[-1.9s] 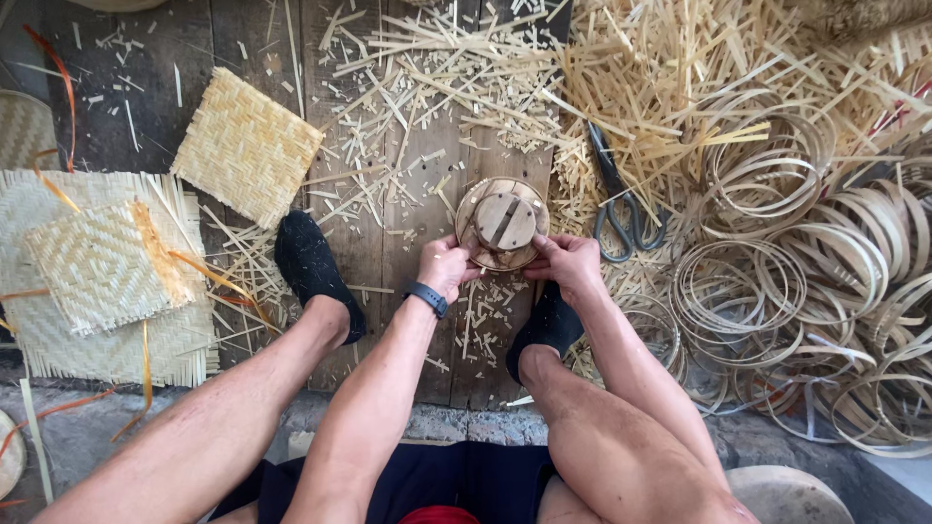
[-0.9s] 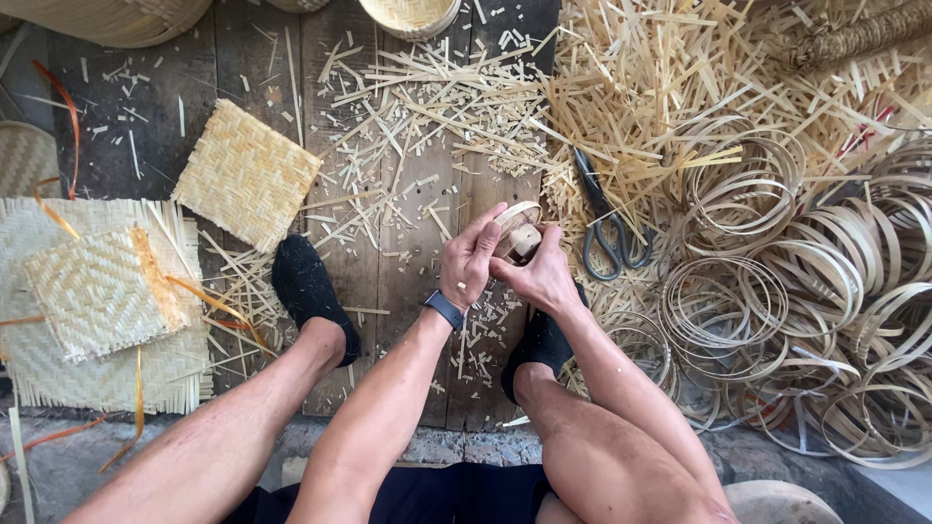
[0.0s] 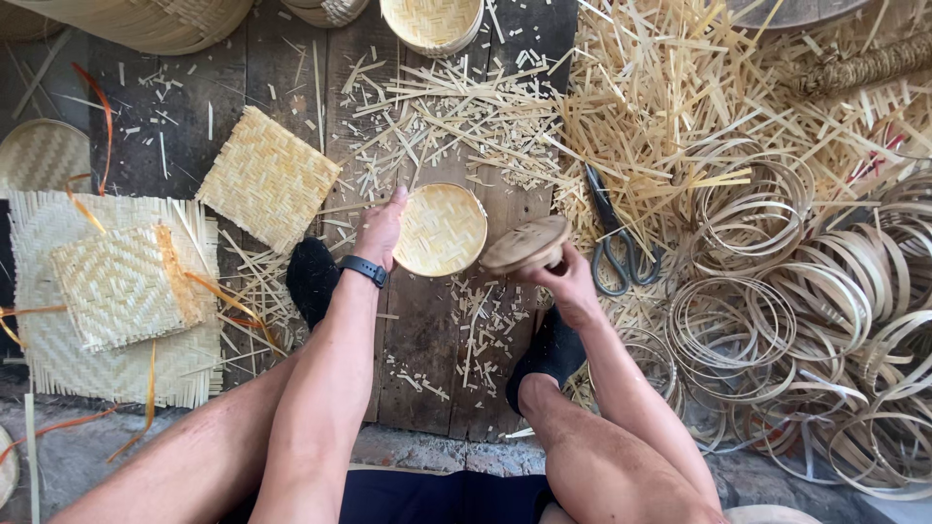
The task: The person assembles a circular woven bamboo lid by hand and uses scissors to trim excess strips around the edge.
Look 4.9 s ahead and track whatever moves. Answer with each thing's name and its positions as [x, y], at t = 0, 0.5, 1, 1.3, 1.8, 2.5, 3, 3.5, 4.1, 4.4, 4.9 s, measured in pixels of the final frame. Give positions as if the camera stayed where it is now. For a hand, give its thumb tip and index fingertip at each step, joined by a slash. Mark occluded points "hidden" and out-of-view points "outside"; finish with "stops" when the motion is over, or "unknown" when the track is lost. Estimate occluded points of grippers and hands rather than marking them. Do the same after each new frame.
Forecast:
round wooden mold with knob: [526, 246] [522, 274] [513, 238] stops
round woven bamboo lid: [438, 230] [454, 251] [479, 267] [485, 271] [495, 281] [494, 281] [500, 242] [466, 43] outside stops
large metal scissors: [613, 233] [613, 233] [608, 227] [616, 235] [604, 277] [625, 249] [618, 222] stops
left hand: [403, 189]/[418, 204] [403, 182]/[451, 214] [463, 234]/[468, 219] [478, 231]/[478, 225] [487, 251]/[493, 238] [494, 241]/[502, 231] [520, 274]/[517, 243] [450, 109]/[461, 104] [424, 41]/[438, 30] [401, 57]/[385, 15] [340, 151]/[305, 121]
right hand: [527, 273]/[536, 238] [529, 291]/[544, 261] [600, 258]/[624, 243] [621, 275]/[640, 259] [596, 305]/[631, 283] [607, 284]/[645, 278] [567, 289]/[578, 279] [561, 296]/[568, 291] [564, 294]/[570, 287] [564, 292]/[570, 286] [543, 245]/[555, 232]

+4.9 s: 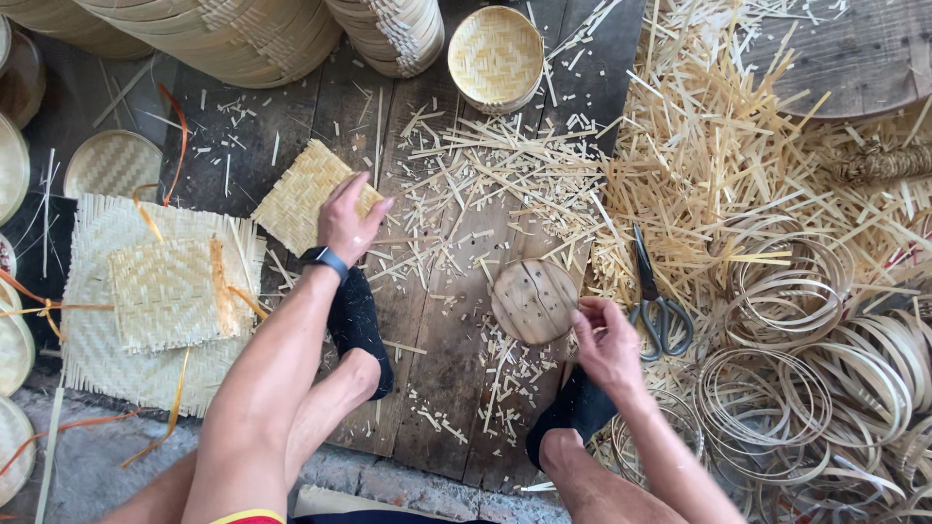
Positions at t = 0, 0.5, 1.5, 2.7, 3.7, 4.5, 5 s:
round woven bamboo lid: [495, 54] [498, 42] [501, 50] [510, 73] stops
square woven bamboo mat: [310, 196] [310, 196] [310, 196] [317, 194] [327, 215] [543, 299] [548, 297]
left hand: [390, 199]/[362, 168] [453, 50]/[439, 46] [449, 49]/[449, 48] [336, 201]/[341, 216] [316, 250]/[286, 256] [506, 300]/[496, 290] [509, 299]/[498, 298]
right hand: [573, 312]/[586, 299] [582, 104]/[587, 111] [552, 57]/[546, 69] [665, 412]/[666, 400] [597, 386]/[614, 402] [584, 316]/[591, 316] [545, 345]/[551, 309]

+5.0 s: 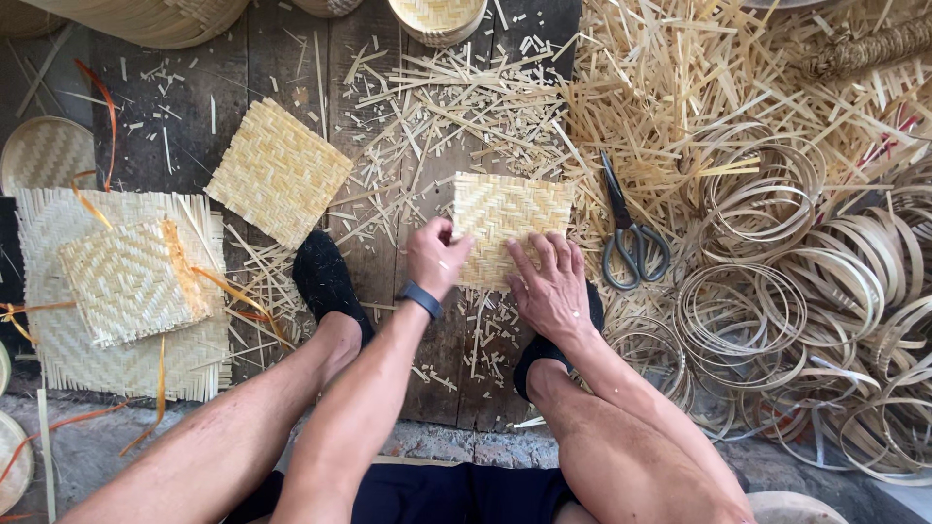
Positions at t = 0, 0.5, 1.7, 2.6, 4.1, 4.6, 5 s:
thin bamboo ring: hidden hidden [745, 316] [650, 344] [502, 297] [502, 234] [504, 232]
left hand: [470, 237]/[460, 238] [483, 252]/[478, 251] [468, 238]/[442, 213] [597, 321]/[619, 297] [487, 217]/[473, 237] [463, 212]/[459, 210] [461, 219]/[458, 214]
right hand: [511, 279]/[512, 241] [514, 281]/[513, 245] [720, 250]/[730, 248] [680, 374]/[722, 333] [549, 226]/[576, 273] [550, 229]/[558, 228] [548, 231]/[557, 224]

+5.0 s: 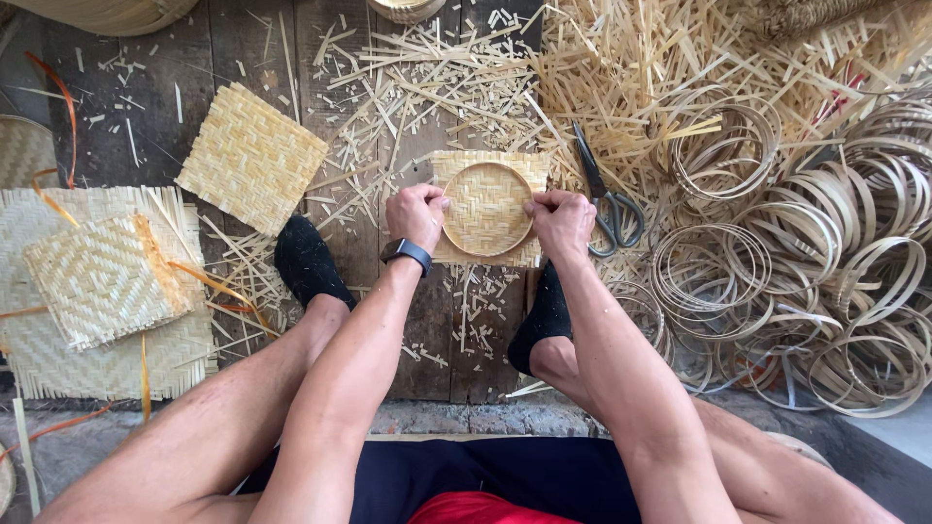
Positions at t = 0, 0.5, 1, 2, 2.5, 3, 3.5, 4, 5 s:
left hand: [444, 199]/[440, 195] [445, 196]/[442, 190] [450, 202]/[443, 195] [503, 172]/[505, 170] [509, 165]/[499, 169] [506, 165]/[488, 169] [458, 155]/[449, 150] [454, 188]/[450, 197] [515, 238]/[494, 190]
right hand: [529, 205]/[538, 198] [529, 210]/[535, 203] [533, 214]/[541, 206] [488, 253]/[484, 269] [535, 192]/[540, 201] [549, 158]/[550, 162] [481, 156]/[499, 164] [477, 157]/[498, 161] [610, 244]/[626, 222]

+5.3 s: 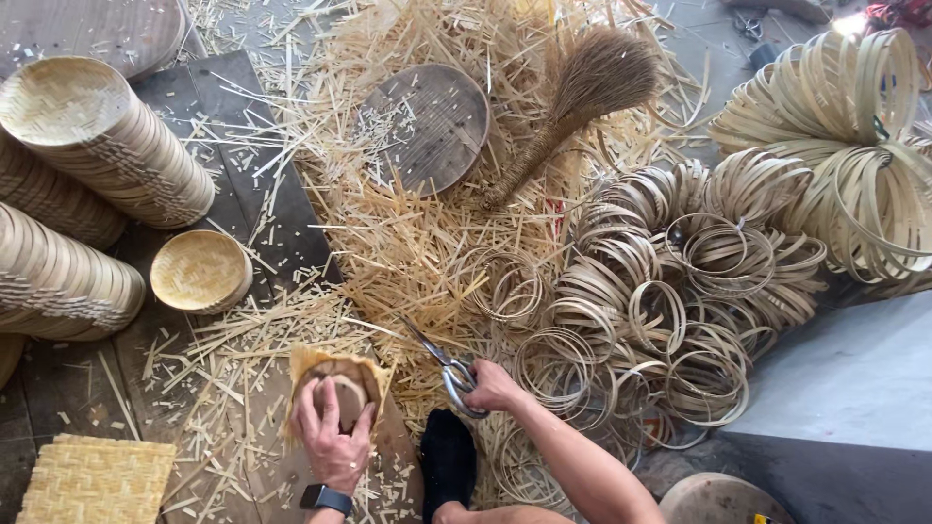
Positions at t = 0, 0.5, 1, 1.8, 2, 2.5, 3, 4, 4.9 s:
round wooden mold with knob: [338, 397] [330, 377] [327, 399] [347, 403] [350, 399] [344, 403] [348, 404] [346, 404] [339, 411]
large metal scissors: [449, 367] [453, 378] [438, 395] [420, 378] [419, 369] [401, 371] [406, 369] [415, 367] [405, 374]
square woven bamboo mat: [338, 392] [331, 370] [326, 391] [340, 397] [343, 392] [339, 394] [346, 396] [344, 402] [336, 408]
left hand: [371, 410]/[329, 380] [364, 392]/[330, 365] [362, 401]/[299, 387] [379, 403]/[326, 381] [380, 407]/[333, 377] [376, 406]/[325, 383] [372, 418]/[337, 376] [374, 417]/[335, 382] [367, 423]/[321, 389]
right hand: [461, 398]/[472, 379] [447, 400]/[466, 386] [437, 424]/[459, 390] [435, 381]/[451, 366] [428, 379]/[448, 358] [418, 380]/[440, 354] [422, 377]/[444, 351] stops

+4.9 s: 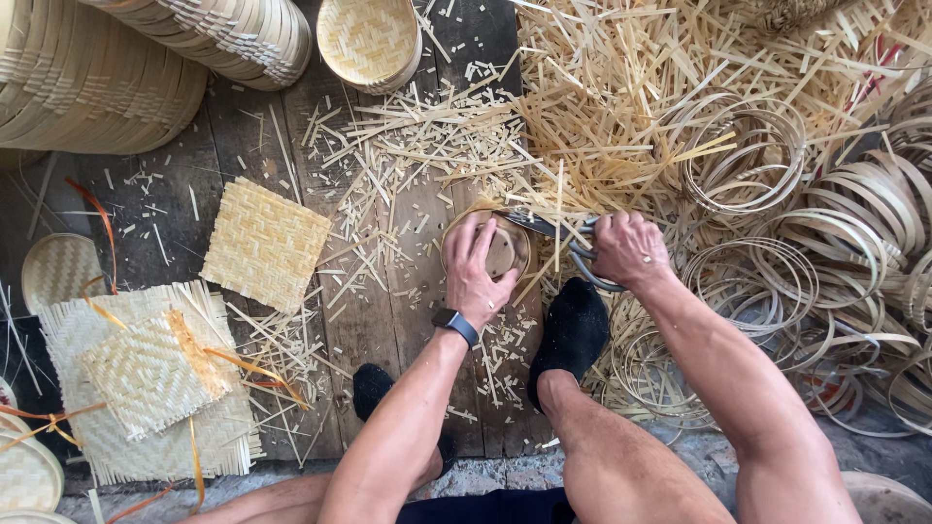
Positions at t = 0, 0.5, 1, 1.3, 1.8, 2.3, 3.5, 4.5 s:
round wooden mold with knob: [491, 249] [488, 251] [490, 256] [492, 254] [509, 262] [505, 261] [507, 255] [523, 244]
large metal scissors: [565, 233] [571, 234] [567, 236] [613, 203] stops
square woven bamboo mat: [488, 245] [486, 250] [489, 254] [492, 254] [509, 259] [505, 259] [502, 239] [515, 228]
thin bamboo ring: hidden hidden hidden hidden [509, 259] [505, 259] [502, 242] [517, 228]
left hand: [513, 271]/[480, 220] [510, 273]/[483, 221] [502, 282]/[497, 229] [505, 256]/[477, 218] [512, 223]/[504, 216] [468, 245]/[463, 237] [462, 273]/[468, 256] [508, 249]/[502, 218]
right hand: [591, 244]/[613, 227] [591, 246]/[614, 229] [602, 248]/[617, 239] [620, 236]/[653, 229] [540, 242]/[545, 240] [540, 260]/[541, 257] [545, 262]/[554, 237] [497, 269]/[542, 226]

